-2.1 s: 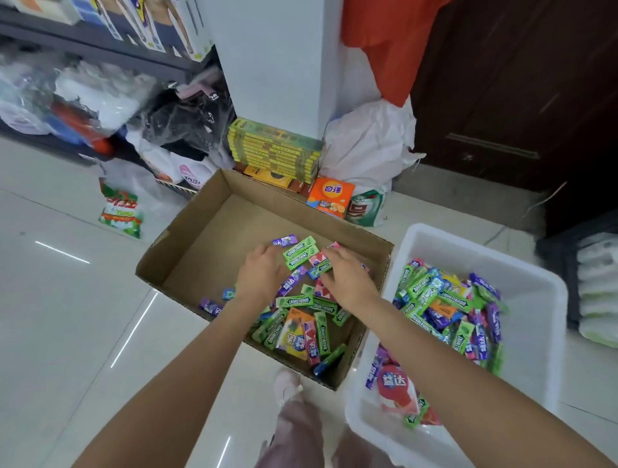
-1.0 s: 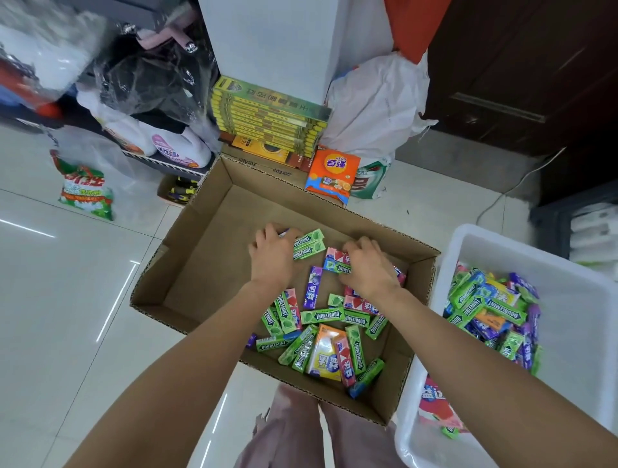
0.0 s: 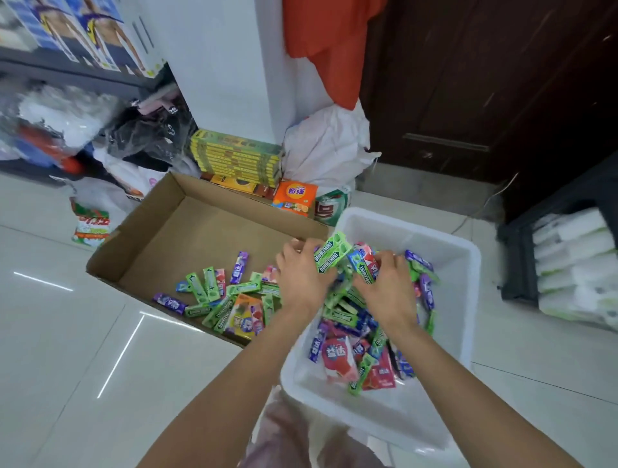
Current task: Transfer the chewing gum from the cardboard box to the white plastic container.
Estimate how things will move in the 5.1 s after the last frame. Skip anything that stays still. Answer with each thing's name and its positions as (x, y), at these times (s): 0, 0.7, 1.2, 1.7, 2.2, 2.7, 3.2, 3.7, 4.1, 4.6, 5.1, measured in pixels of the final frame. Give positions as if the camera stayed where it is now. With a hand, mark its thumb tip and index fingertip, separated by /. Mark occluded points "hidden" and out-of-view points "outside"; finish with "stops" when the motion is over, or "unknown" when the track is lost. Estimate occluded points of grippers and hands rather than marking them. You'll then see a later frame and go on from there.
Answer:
bunch of green and purple gum packs: (330, 252) (374, 289) hidden hidden hidden hidden hidden hidden hidden hidden hidden
bunch of pink and green-blue gum packs: (363, 262) (410, 306) hidden hidden hidden hidden hidden hidden hidden hidden hidden
bunch of green gum packs: (205, 286) (205, 286) (205, 286) (205, 286) (213, 275) (212, 272) (207, 270) (214, 245) (309, 256) (375, 312) hidden
left hand: (337, 264)/(320, 242) (379, 314)/(366, 284) (253, 277)/(251, 265) (207, 298)/(215, 264) (207, 280)/(202, 254) (206, 278)/(197, 269) (205, 278)/(202, 271) (211, 251)/(214, 242) (306, 264)/(305, 255) (361, 296)/(360, 280) (235, 273)/(234, 269)
right hand: (356, 273)/(376, 254) (406, 320)/(416, 294) (300, 275)/(296, 254) (240, 293)/(241, 266) (256, 279)/(248, 253) (231, 269)/(242, 266) (214, 279)/(229, 278) (225, 260)/(236, 253) (315, 267)/(326, 256) (387, 315)/(387, 302) (285, 275)/(285, 258)

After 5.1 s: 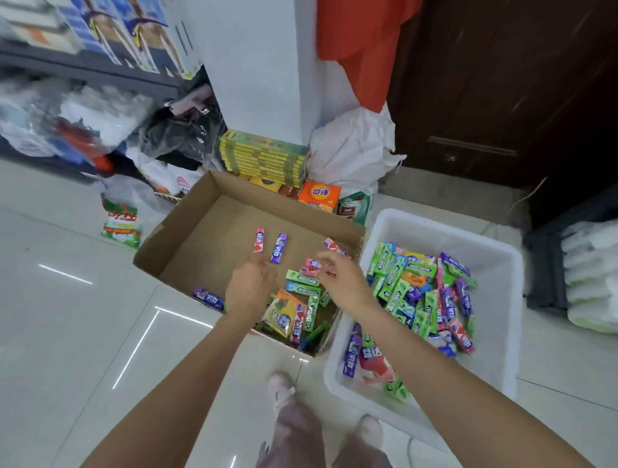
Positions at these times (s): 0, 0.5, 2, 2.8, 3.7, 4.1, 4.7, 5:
purple and pink gum packs: (269, 244) (272, 244) (356, 248) hidden hidden hidden hidden hidden
bunch of pink gum packs: (313, 267) (305, 268) (387, 255) hidden hidden hidden hidden hidden
yellow-orange gum packet: (282, 314) (282, 314) (282, 314) hidden (279, 310) (262, 278) (249, 267) (320, 260)
green and blue gum packs: (302, 283) (302, 283) (302, 283) (302, 283) (302, 283) (294, 281) (291, 262) (364, 260)
left hand: (267, 267)/(266, 263) (274, 253)/(271, 232) (356, 262)/(355, 230) (326, 287)/(324, 270) (264, 307)/(269, 290) (252, 267)/(249, 270) (240, 261)/(233, 258) (311, 255)/(306, 249)
right hand: (316, 269)/(316, 254) (300, 270)/(300, 248) (382, 261)/(388, 250) (380, 294)/(376, 276) (290, 303)/(288, 287) (291, 287)/(293, 266) (280, 271)/(293, 253) (348, 271)/(368, 251)

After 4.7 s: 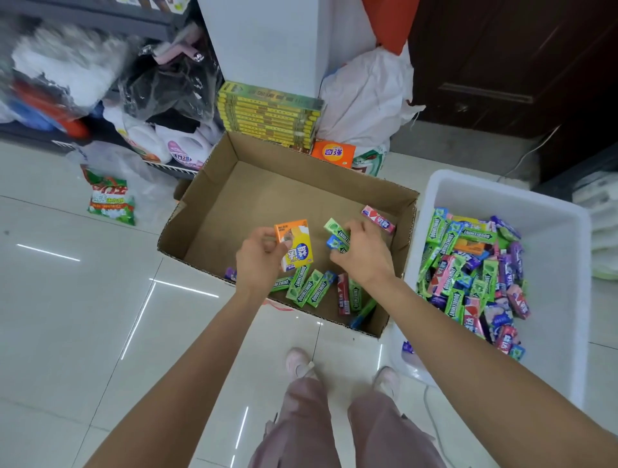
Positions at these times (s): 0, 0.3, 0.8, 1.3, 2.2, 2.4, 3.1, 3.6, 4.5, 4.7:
yellow-orange gum packet: (295, 244) (389, 235) (452, 296) stops
green and blue gum packs: (338, 235) (439, 232) (500, 287) hidden hidden hidden hidden hidden hidden hidden
pair of green and green-blue gum packs: (315, 289) (315, 289) (315, 289) (315, 289) (315, 289) (315, 289) (284, 272) (288, 269) (302, 245) (323, 233)
green gum pack: hidden hidden hidden hidden (302, 268) (301, 268) (301, 265) (310, 259) (327, 242) (360, 228)
left hand: (291, 240)/(284, 237) (387, 231)/(381, 225) (467, 286)/(463, 264) (312, 277)/(308, 262) (264, 296)/(252, 294) (263, 295)/(255, 287) (274, 274)/(266, 271) (287, 273)/(258, 246) (302, 257)/(287, 237) (325, 245)/(311, 220)
right hand: (334, 248)/(345, 226) (425, 246)/(443, 222) (494, 299)/(499, 274) (372, 272)/(360, 245) (305, 279)/(311, 257) (306, 280)/(313, 254) (290, 270)/(300, 261) (318, 256)/(315, 252) (337, 243)/(331, 236) (368, 228)/(364, 213)

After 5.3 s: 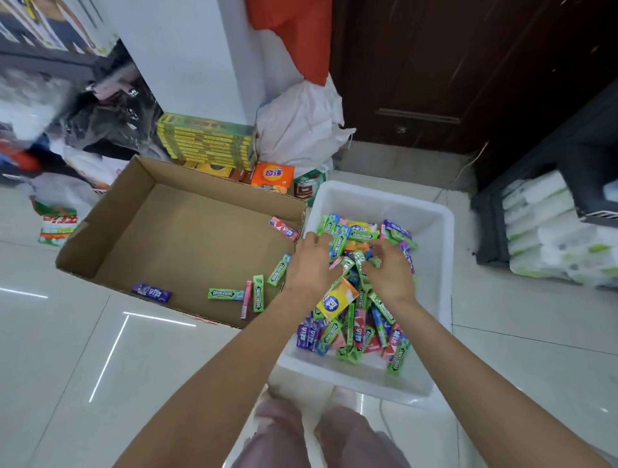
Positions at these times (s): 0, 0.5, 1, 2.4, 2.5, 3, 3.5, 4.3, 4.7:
pink and green-blue gum packs: hidden (284, 238) (284, 237) (277, 236) (277, 232) (351, 254) hidden hidden hidden
green and pink gum packs: (253, 296) (253, 296) (253, 296) (253, 296) (253, 296) (253, 296) (259, 285) (268, 267) (318, 244)
left hand: (339, 261)/(328, 235) (285, 264)/(281, 218) (277, 258)/(277, 223) (279, 250)/(263, 231) (279, 247)/(265, 227) (348, 267)/(339, 230) (283, 266)/(281, 253) (265, 277)/(262, 265) (323, 248)/(311, 233)
right hand: (364, 261)/(367, 241) (294, 251)/(313, 208) (295, 253)/(311, 209) (296, 253)/(312, 209) (295, 253)/(312, 209) (354, 277)/(366, 237) (317, 270)/(323, 236) (282, 283)/(305, 231) (329, 271)/(348, 232)

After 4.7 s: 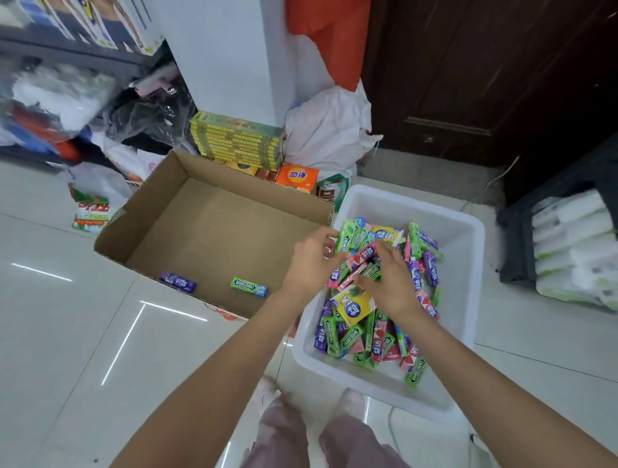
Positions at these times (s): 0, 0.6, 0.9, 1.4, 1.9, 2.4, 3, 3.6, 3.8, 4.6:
green-blue gum pack: (284, 313) (284, 313) (287, 291) (272, 288) (264, 284) (249, 265) (250, 242) (358, 265) hidden hidden
green-blue gum pack: (249, 287) (249, 287) (249, 287) (249, 287) (249, 287) (262, 287) (250, 238) (380, 276) hidden hidden
left hand: (351, 251)/(339, 234) (287, 301)/(283, 263) (286, 297)/(287, 264) (270, 286)/(253, 262) (263, 285)/(265, 258) (249, 279)/(244, 240) (243, 248)/(249, 225) (351, 272)/(356, 249) (317, 271)/(316, 258) (151, 272)/(115, 259)
right hand: (354, 274)/(375, 236) (311, 288)/(333, 241) (310, 287)/(332, 239) (307, 286)/(330, 240) (284, 277)/(286, 236) (272, 293)/(273, 264) (265, 241)/(262, 230) (384, 274)/(379, 255) (358, 272)/(354, 254) (192, 277)/(168, 250)

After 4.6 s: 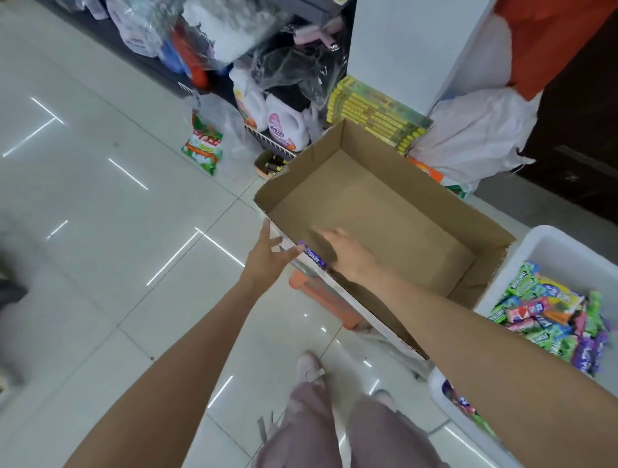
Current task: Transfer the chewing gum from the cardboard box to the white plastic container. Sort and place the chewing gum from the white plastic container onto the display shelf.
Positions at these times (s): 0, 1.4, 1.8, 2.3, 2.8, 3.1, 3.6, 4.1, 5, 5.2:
white plastic container: (560, 357) (560, 357) (560, 357) (560, 357) (560, 357) (560, 357) (569, 370) (571, 370) outside outside
purple gum pack: (312, 256) (500, 290) (508, 319) (520, 324) stops
left hand: (305, 244)/(267, 216) (471, 285)/(471, 264) (484, 335)/(484, 291) (489, 339)/(499, 295) (523, 349)/(533, 284) (566, 363)/(534, 282) (569, 362)/(536, 282) (570, 359)/(535, 276) outside outside
right hand: (331, 261)/(315, 224) (495, 316)/(536, 277) (515, 360)/(549, 310) (532, 365)/(570, 318) (601, 386)/outside outside outside outside outside outside

